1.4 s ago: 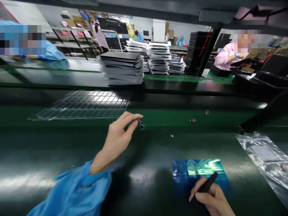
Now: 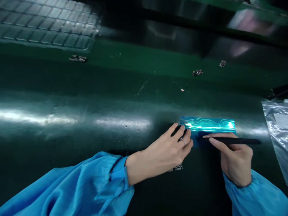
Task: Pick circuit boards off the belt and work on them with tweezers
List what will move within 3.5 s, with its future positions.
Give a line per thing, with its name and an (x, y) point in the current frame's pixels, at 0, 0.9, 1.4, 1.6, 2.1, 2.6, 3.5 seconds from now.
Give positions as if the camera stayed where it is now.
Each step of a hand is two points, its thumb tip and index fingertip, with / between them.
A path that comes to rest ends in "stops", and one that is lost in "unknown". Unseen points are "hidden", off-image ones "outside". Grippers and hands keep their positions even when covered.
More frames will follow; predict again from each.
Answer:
black tweezers: (230, 141) (230, 137) (235, 137) (230, 133) (226, 132) stops
small circuit board: (176, 168) (176, 168) (176, 168) (192, 144) (194, 141) stops
left hand: (185, 151)/(193, 141) (184, 148)/(192, 141) (178, 147)/(187, 143) (178, 151)/(187, 147) (189, 158)/(196, 148) (189, 159)/(195, 148) (188, 157)/(194, 148)
right hand: (209, 137)/(211, 136) (209, 136)/(211, 136) (215, 135)/(216, 136) (210, 134)/(211, 134) (207, 137)/(207, 134) (206, 138)/(206, 135) (205, 138)/(204, 135)

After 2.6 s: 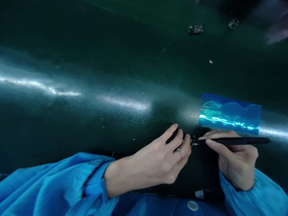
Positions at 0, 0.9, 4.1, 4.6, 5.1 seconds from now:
black tweezers: (234, 141) (233, 141) (232, 135) (251, 138) (237, 137)
small circuit board: (193, 142) (192, 142) outside stops
small circuit board: (234, 23) (234, 23) (196, 30) (186, 148) (182, 162)
left hand: (183, 159)/(192, 147) (182, 156)/(191, 147) (187, 36)/(188, 37) (178, 145)/(185, 142) (180, 139)/(188, 132)
right hand: (208, 140)/(210, 139) (206, 140)/(207, 138) (217, 135)/(211, 136) (235, 132)/(228, 130) (208, 128)/(214, 129)

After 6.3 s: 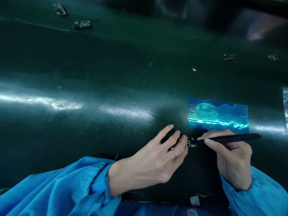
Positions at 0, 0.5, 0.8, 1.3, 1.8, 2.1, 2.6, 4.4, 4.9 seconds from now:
black tweezers: (229, 139) (232, 139) (231, 139) (232, 139) (230, 140) (231, 139) (241, 139) hidden hidden
small circuit board: (190, 143) (191, 142) (191, 142) (190, 142) (190, 142) (190, 141) (191, 145) (89, 21) (89, 21)
small circuit board: (273, 58) (273, 58) (273, 58) (273, 58) (273, 58) (273, 58) (273, 58) (273, 58) (235, 27)
left hand: (179, 157)/(188, 148) (183, 157)/(191, 147) (183, 156)/(190, 148) (182, 157)/(191, 147) (182, 156)/(191, 147) (182, 156)/(191, 147) (181, 154)/(189, 147) (208, 52)/(207, 44) (215, 50)/(210, 46)
right hand: (205, 138)/(206, 138) (206, 138)/(208, 136) (205, 140)/(208, 138) (205, 139)/(206, 139) (205, 140)/(206, 137) (206, 138)/(207, 137) (219, 136)/(221, 136) unknown

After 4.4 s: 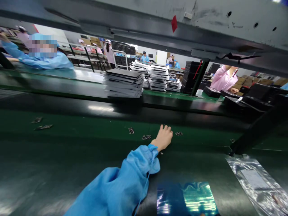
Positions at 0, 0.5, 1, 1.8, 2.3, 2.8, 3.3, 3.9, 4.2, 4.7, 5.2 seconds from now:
small circuit board: (179, 134) (175, 134) (155, 184) outside outside outside outside outside stops
left hand: (172, 137)/(170, 132) (176, 135)/(173, 132) (155, 172)/(163, 165) outside outside outside outside outside outside outside outside

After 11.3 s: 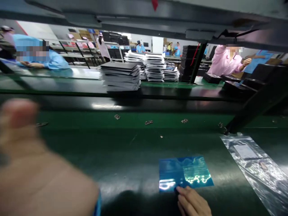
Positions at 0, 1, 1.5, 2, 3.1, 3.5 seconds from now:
black tweezers: hidden hidden (194, 204) (204, 182) (183, 165) (183, 164)
small circuit board: (184, 121) (171, 124) (148, 172) outside outside outside

